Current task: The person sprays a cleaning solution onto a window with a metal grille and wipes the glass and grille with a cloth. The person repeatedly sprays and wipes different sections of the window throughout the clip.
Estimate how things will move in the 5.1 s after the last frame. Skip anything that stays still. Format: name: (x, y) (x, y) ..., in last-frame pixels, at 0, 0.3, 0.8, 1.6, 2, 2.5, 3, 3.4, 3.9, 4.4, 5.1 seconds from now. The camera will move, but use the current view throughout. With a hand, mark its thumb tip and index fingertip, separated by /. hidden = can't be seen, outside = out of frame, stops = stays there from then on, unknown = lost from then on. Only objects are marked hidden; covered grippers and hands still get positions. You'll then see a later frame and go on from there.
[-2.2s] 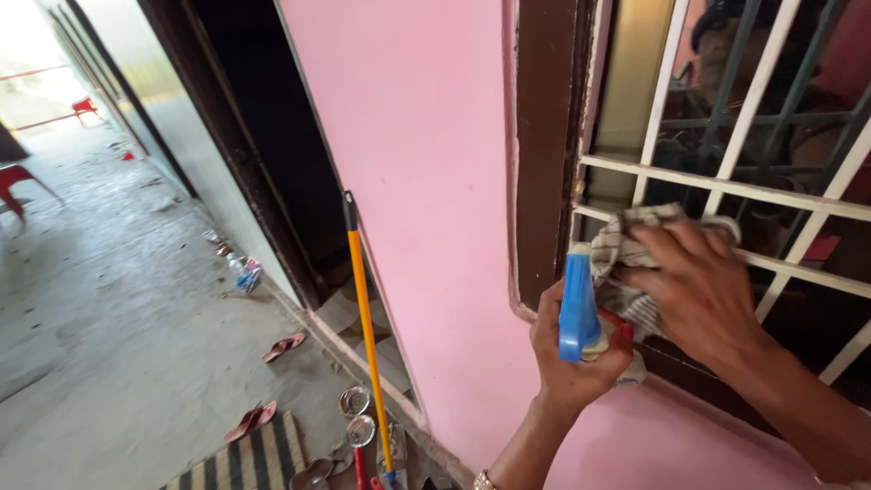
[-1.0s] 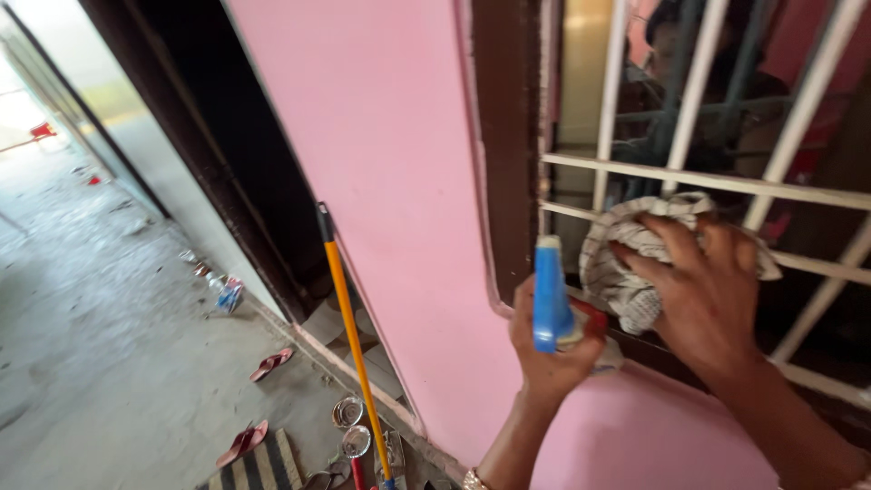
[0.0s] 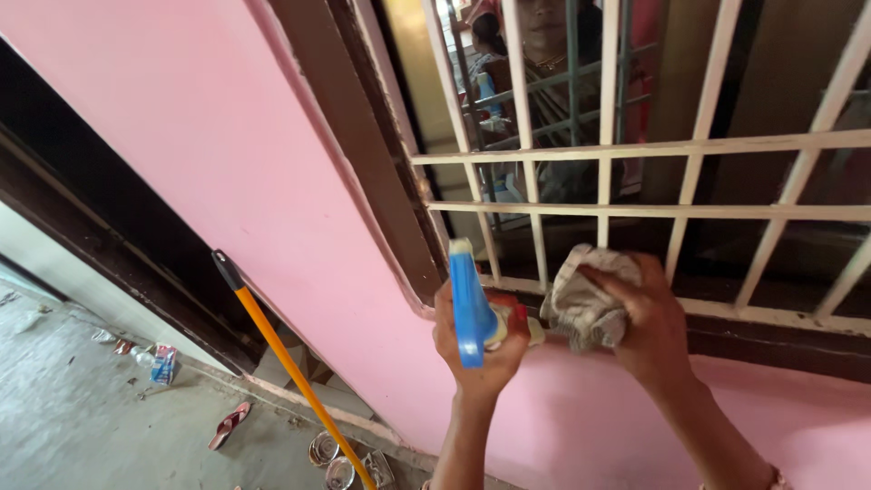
spray bottle with blue nozzle: (479, 321) (476, 312) (463, 314) (465, 296) (460, 310) (494, 289) (561, 311) (556, 300) (592, 292) (577, 309) (593, 309)
grey-white checked cloth: (591, 297) (561, 285) (536, 291) (501, 265) (619, 266) (622, 287) (619, 274) (749, 291) (703, 286) (765, 273) (826, 277)
left hand: (521, 309)/(472, 271) (521, 304)/(476, 263) (511, 306)/(491, 289) (502, 292)/(455, 255) (500, 305)/(457, 266) (536, 296)/(497, 253) (614, 316)/(575, 258) (611, 305)/(571, 250) (641, 304)/(597, 241) (630, 318)/(589, 254) (642, 316)/(600, 254)
right hand: (573, 330)/(583, 267) (562, 325)/(562, 245) (542, 323)/(535, 274) (496, 295)/(492, 258) (595, 294)/(606, 244) (608, 321)/(619, 272) (605, 299)/(623, 262) (716, 308)/(743, 252) (706, 286)/(738, 243) (738, 255)/(761, 232) (802, 309)/outside

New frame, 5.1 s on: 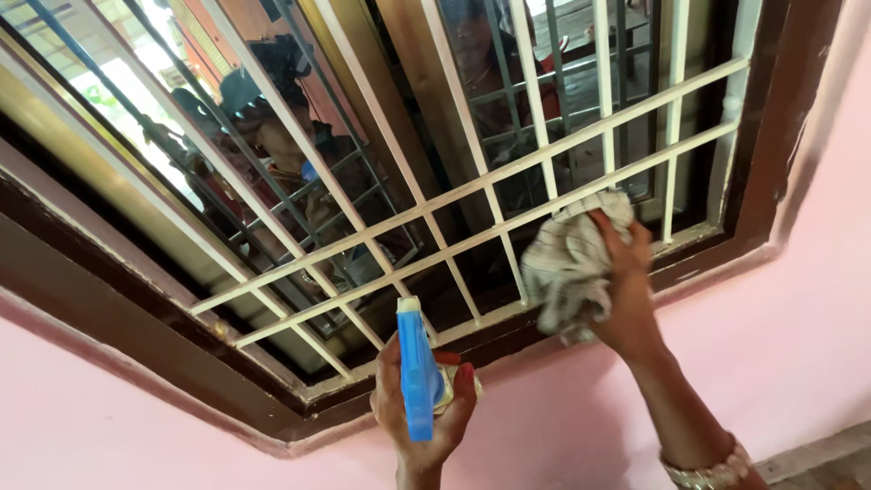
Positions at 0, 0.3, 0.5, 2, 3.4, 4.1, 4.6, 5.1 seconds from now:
spray bottle with blue nozzle: (426, 381) (419, 385) (402, 367) (510, 335) (519, 361) (517, 367) (489, 376) (484, 374)
grey-white checked cloth: (576, 264) (561, 274) (558, 295) (620, 252) (630, 140) (547, 124) (549, 128) (508, 174)
left hand: (468, 365)/(410, 328) (462, 365)/(413, 331) (447, 355)/(398, 319) (554, 320)/(494, 284) (563, 348)/(496, 312) (554, 352)/(493, 316) (531, 362)/(472, 330) (520, 366)/(464, 330)
right hand: (576, 293)/(598, 216) (562, 270)/(584, 216) (556, 300)/(562, 256) (622, 244)/(628, 208) (618, 142)/(630, 92) (496, 139)/(512, 83) (512, 109)/(533, 100) (496, 186)/(497, 165)

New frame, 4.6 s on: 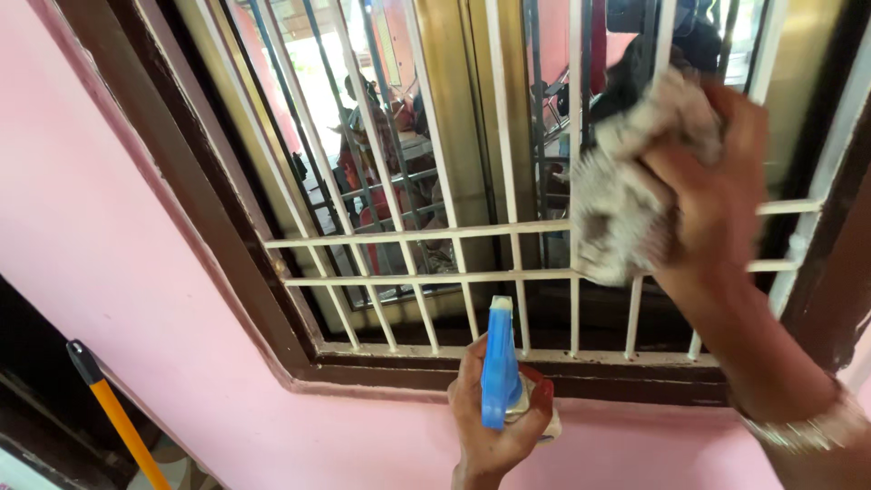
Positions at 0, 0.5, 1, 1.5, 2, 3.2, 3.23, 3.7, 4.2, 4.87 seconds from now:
spray bottle with blue nozzle: (504, 381) (499, 377) (494, 391) (459, 392) (411, 379) (346, 382) (345, 382) (350, 375) (351, 376) (346, 381)
grey-white checked cloth: (636, 177) (587, 210) (524, 187) (496, 172) (478, 228) (380, 236) (379, 238) (329, 221) (351, 275) (436, 288)
left hand: (547, 387)/(504, 335) (535, 385)/(498, 333) (527, 398)/(493, 339) (495, 395)/(460, 340) (450, 383)/(405, 341) (379, 376)/(335, 344) (378, 376)/(335, 345) (376, 371)/(340, 339) (377, 374)/(340, 341) (381, 379)/(337, 344)
right hand: (606, 151)/(628, 148) (574, 218)/(580, 199) (510, 170)/(507, 153) (469, 166)/(484, 167) (475, 242)/(469, 225) (394, 246)/(371, 232) (393, 245)/(371, 233) (317, 225)/(310, 222) (346, 309)/(339, 286) (457, 323)/(436, 298)

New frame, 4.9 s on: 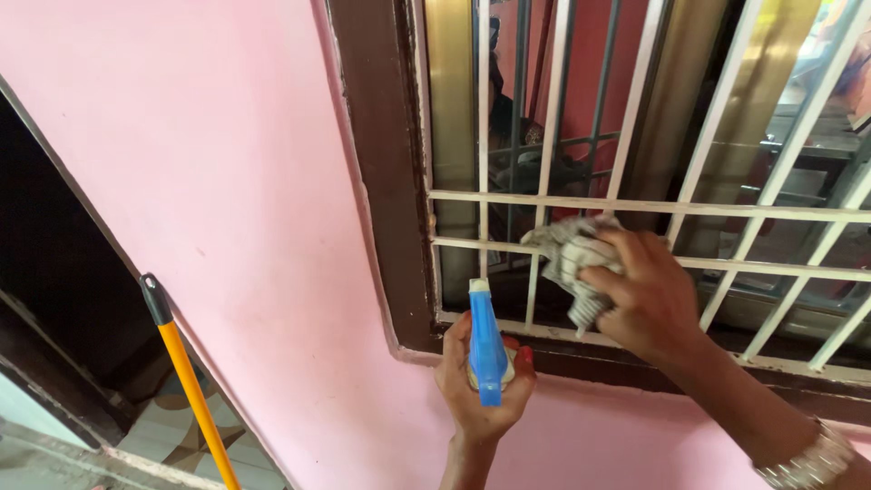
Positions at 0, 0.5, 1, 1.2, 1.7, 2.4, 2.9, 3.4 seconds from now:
spray bottle with blue nozzle: (487, 354) (484, 352) (543, 357) (596, 356) (639, 347) (661, 345) (667, 355) (648, 352)
grey-white checked cloth: (578, 261) (594, 237) (714, 254) (672, 256) (841, 249) outside outside (849, 274)
left hand: (527, 355)/(479, 312) (524, 347)/(477, 309) (587, 359)/(540, 308) (644, 361)/(592, 299) (681, 356)/(638, 295) (698, 356)/(658, 293) (703, 361)/(663, 295) (685, 358)/(642, 293)
right hand: (597, 301)/(582, 272) (610, 277)/(589, 254) (696, 304)/(711, 262) (670, 287)/(667, 262) (780, 285)/(798, 258) outside (830, 340)/outside (812, 312)/(858, 284)

